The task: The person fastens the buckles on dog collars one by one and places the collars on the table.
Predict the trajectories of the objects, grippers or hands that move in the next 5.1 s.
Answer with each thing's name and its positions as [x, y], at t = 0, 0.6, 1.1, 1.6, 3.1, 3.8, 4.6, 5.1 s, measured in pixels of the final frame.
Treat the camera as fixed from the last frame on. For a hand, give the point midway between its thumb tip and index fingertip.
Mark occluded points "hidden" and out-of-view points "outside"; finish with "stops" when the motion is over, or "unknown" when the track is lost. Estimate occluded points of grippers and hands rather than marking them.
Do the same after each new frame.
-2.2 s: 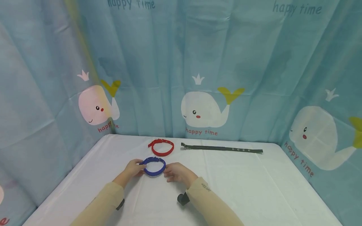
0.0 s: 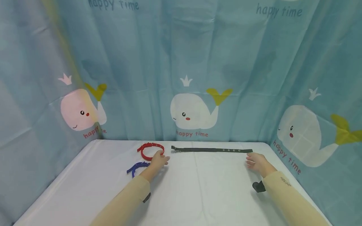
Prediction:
dark green dog collar: [212, 150] [212, 150] [212, 150] [212, 149] [210, 160] [204, 168] [198, 176] [197, 181]
left hand: [162, 155] [167, 149] [171, 149] [173, 151] [165, 148] [159, 152] [155, 154] [156, 155]
right hand: [249, 156] [254, 154] [252, 152] [249, 150] [245, 148] [239, 148] [229, 153] [223, 154]

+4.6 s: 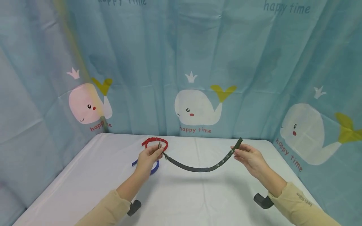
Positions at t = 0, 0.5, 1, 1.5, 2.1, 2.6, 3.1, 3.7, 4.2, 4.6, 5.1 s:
dark green dog collar: [201, 169] [200, 174] [197, 181] [195, 183] [194, 183] [193, 184] [193, 184] [191, 178] [191, 176] [189, 171] [189, 169]
left hand: [159, 148] [160, 149] [163, 149] [165, 149] [169, 150] [172, 152] [176, 154] [181, 159] [185, 158] [181, 153] [188, 158]
right hand: [232, 149] [226, 150] [217, 150] [210, 151] [204, 154] [199, 156] [194, 158] [190, 161] [191, 161] [195, 164] [196, 158]

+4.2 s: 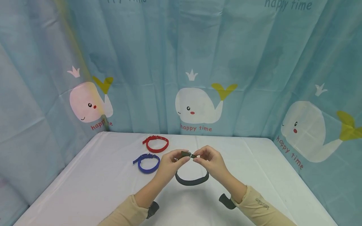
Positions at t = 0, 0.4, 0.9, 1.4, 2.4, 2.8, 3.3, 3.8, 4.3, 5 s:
dark green dog collar: [192, 174] [190, 169] [190, 167] [186, 175] [185, 165] [186, 166] [186, 168] [184, 165] [183, 163] [180, 168]
left hand: [186, 156] [182, 152] [189, 156] [193, 166] [182, 161] [186, 165] [184, 164] [183, 164] stops
right hand: [192, 159] [195, 162] [197, 156] [185, 158] [194, 143] [193, 146] [195, 149] [193, 164] [187, 164] [185, 162]

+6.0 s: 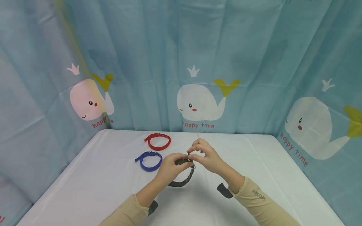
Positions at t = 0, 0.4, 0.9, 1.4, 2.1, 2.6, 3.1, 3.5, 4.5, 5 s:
left hand: [188, 163] [190, 164] [186, 161] [187, 164] [184, 167] [184, 167] [183, 160] [182, 157] stops
right hand: [185, 156] [190, 148] [194, 153] [193, 154] [188, 158] [188, 155] [190, 153] [190, 155] [187, 156] [187, 156]

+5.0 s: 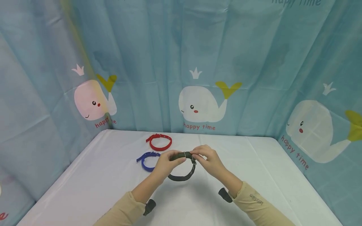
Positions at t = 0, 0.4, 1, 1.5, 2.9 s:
dark green dog collar: [182, 166] [180, 165] [175, 165] [170, 168] [144, 186]
left hand: [181, 158] [177, 156] [170, 155] [159, 160] [123, 190]
right hand: [188, 156] [189, 160] [183, 173] [179, 170] [153, 178]

